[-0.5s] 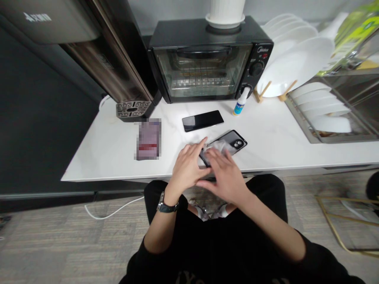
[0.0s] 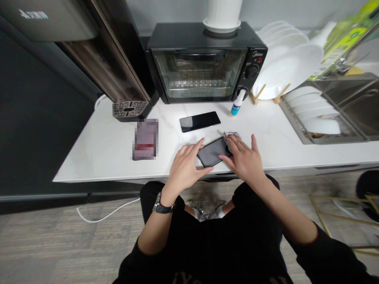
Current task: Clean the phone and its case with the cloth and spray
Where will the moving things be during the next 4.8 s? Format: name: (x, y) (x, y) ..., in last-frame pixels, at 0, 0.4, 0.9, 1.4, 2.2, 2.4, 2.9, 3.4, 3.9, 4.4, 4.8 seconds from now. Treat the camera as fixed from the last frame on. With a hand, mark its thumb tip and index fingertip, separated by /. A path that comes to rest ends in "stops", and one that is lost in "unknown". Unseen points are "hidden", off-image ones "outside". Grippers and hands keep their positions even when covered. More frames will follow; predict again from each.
light grey cleaning cloth: (232, 140) (227, 146) (209, 154) (215, 150) (229, 141) (213, 153) (219, 148) (223, 144) (220, 153) (217, 151) (210, 149)
right hand: (219, 155)/(224, 136) (202, 181)/(212, 155) (195, 186)/(201, 157) (206, 174)/(205, 153) (212, 165)/(217, 146) (208, 177)/(208, 158) (209, 165)/(210, 151) (211, 160)/(211, 150) (214, 168)/(213, 160) (212, 176)/(212, 159) (197, 177)/(201, 156)

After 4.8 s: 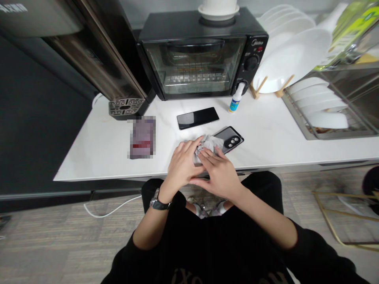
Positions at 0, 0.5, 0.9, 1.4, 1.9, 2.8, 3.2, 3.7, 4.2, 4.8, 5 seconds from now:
light grey cleaning cloth: (208, 147) (208, 149) (216, 144) (207, 145) (211, 144) (231, 141) (214, 150) (212, 147) (215, 144) (231, 134) (206, 146)
right hand: (194, 176)/(198, 154) (200, 177)/(203, 155) (203, 167)/(208, 149) (188, 169)/(198, 151) (199, 163)/(205, 146) (231, 157)/(226, 150) (207, 178)/(207, 159) (205, 172)/(206, 154) (203, 167)/(205, 149) (214, 152)/(219, 138) (199, 169)/(202, 151)

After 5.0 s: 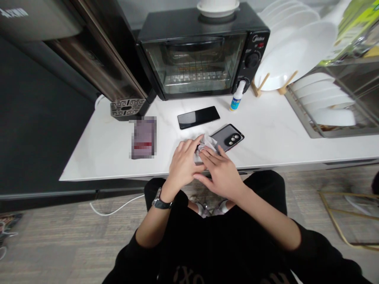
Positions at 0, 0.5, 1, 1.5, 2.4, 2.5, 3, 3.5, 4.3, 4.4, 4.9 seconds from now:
light grey cleaning cloth: (207, 146) (211, 151) (233, 135) (228, 139) (208, 146) (227, 136) (232, 132) (229, 130) (206, 146) (224, 137) (233, 130)
right hand: (199, 169)/(203, 150) (211, 171)/(206, 164) (222, 150)/(222, 141) (214, 159)/(215, 146) (207, 161)/(207, 151) (213, 154)/(214, 145) (220, 145)/(222, 137) (218, 145)/(220, 136) (199, 165)/(202, 152) (213, 151)/(214, 143) (215, 147)/(218, 138)

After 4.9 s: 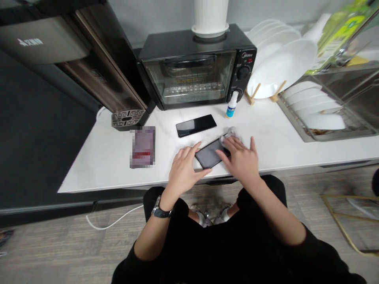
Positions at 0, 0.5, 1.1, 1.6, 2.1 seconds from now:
translucent phone case with black rim: (217, 151) (216, 150) (218, 150) (218, 149) (208, 147)
light grey cleaning cloth: (229, 137) (231, 138) (204, 154) (219, 145) (253, 141)
left hand: (209, 168)/(202, 143) (210, 167)/(201, 142) (204, 165)/(201, 143) (208, 167)/(201, 142) (195, 159)/(191, 135)
right hand: (213, 154)/(216, 145) (218, 152)/(220, 144) (197, 168)/(199, 158) (213, 159)/(211, 156) (259, 139)/(259, 136)

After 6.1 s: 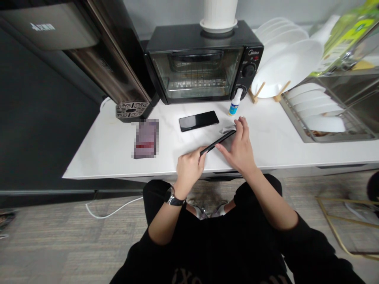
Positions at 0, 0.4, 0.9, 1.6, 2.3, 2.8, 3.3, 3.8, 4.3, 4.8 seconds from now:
light grey cleaning cloth: (229, 129) (210, 138) (223, 131) (228, 129) (223, 129) (215, 138) (207, 144) (230, 130) (201, 148) (226, 132)
left hand: (205, 152)/(206, 148) (202, 152)/(202, 154) (205, 151)/(205, 147) (205, 151)/(206, 147) (205, 150)/(204, 148) (203, 150)/(204, 149) (203, 151)/(202, 152) (204, 151)/(205, 148) (201, 152)/(201, 154) (204, 150)/(204, 148)
right hand: (215, 144)/(234, 118) (192, 170)/(202, 138) (217, 148)/(225, 122) (213, 151)/(221, 126) (218, 149)/(226, 123) (194, 162)/(208, 134) (204, 166)/(206, 137) (208, 153)/(221, 126) (198, 174)/(198, 143) (211, 144)/(226, 121)

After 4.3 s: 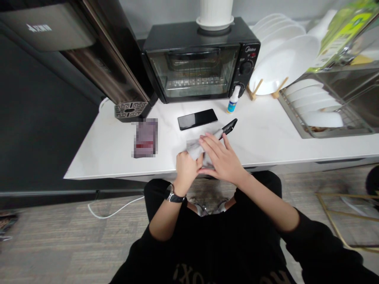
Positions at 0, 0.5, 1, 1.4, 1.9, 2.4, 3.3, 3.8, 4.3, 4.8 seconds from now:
light grey cleaning cloth: (200, 146) (224, 130) (203, 141) (221, 128) (223, 128) (208, 140) (208, 140) (223, 127) (227, 125) (206, 145)
right hand: (197, 172)/(197, 141) (209, 142)/(224, 119) (185, 179)/(189, 147) (212, 147)/(215, 126) (200, 150)/(213, 124) (200, 169)/(199, 139) (187, 180)/(192, 147) (219, 142)/(227, 118) (209, 148)/(227, 120) (198, 177)/(195, 148)

